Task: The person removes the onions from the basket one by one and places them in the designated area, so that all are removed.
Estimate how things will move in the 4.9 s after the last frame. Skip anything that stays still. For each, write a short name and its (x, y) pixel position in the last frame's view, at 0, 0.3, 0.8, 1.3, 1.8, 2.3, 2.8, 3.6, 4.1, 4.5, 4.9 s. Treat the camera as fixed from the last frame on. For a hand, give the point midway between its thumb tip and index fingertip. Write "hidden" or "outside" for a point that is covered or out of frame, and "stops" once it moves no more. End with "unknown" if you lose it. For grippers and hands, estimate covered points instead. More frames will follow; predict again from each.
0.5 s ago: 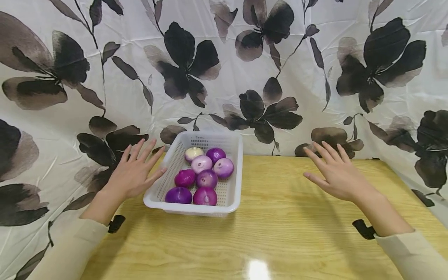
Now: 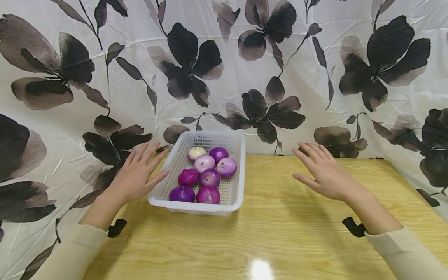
left hand: (163, 161) (163, 164) (166, 171) (167, 175) (165, 182) unknown
right hand: (285, 161) (275, 162) (260, 166) (247, 169) (228, 174) (215, 181) (204, 189) (204, 196) (203, 197) (201, 197) (199, 194)

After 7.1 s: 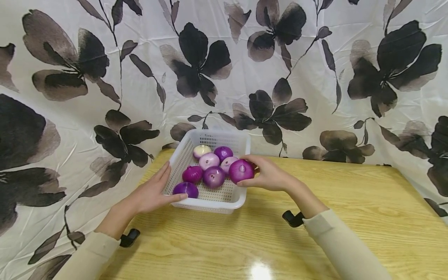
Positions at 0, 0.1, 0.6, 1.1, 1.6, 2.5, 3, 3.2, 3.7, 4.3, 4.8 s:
large magenta onion: (242, 172) (242, 171) (247, 169) (252, 168) (259, 167) (266, 161) stops
right hand: (231, 173) (233, 172) (236, 171) (241, 168) (248, 166) (258, 160) (261, 160) (261, 160) (260, 161) (261, 160) (264, 159)

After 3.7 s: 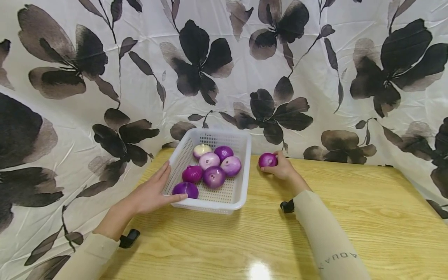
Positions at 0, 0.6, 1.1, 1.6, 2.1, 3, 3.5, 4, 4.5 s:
right hand: (261, 161) (262, 160) (265, 159) (268, 159) (269, 161) (250, 167) (234, 172) (219, 178) (199, 182)

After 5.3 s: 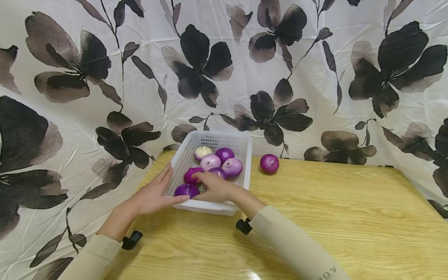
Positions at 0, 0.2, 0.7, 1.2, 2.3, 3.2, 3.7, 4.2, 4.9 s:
flat deep violet onion: (187, 193) (187, 193) (187, 193) (186, 192) (212, 170) (235, 164) (248, 162) (263, 162) (279, 161)
right hand: (186, 188) (183, 188) (182, 189) (183, 189) (207, 167) (230, 161) (241, 160) (255, 161) (272, 159)

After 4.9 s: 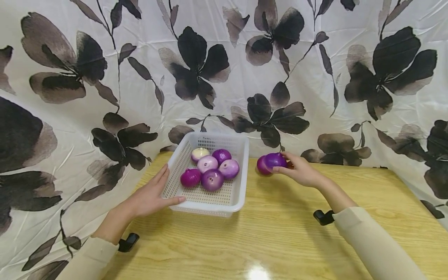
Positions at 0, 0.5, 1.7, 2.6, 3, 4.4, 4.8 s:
flat deep violet onion: (276, 163) (285, 161) (291, 165) stops
right hand: (269, 160) (278, 160) (283, 164) (285, 164) (285, 165) (284, 168) (277, 172)

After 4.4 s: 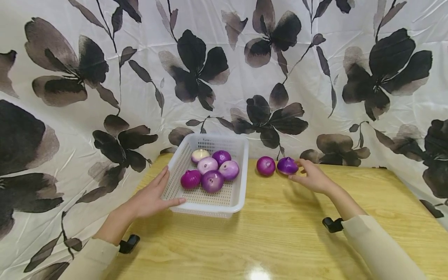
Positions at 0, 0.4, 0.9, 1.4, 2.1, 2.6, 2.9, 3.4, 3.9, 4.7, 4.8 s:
right hand: (283, 169) (277, 173) (257, 178) (236, 181) (215, 182) (203, 178) (201, 178) (202, 181) (203, 181) (202, 173) (203, 171)

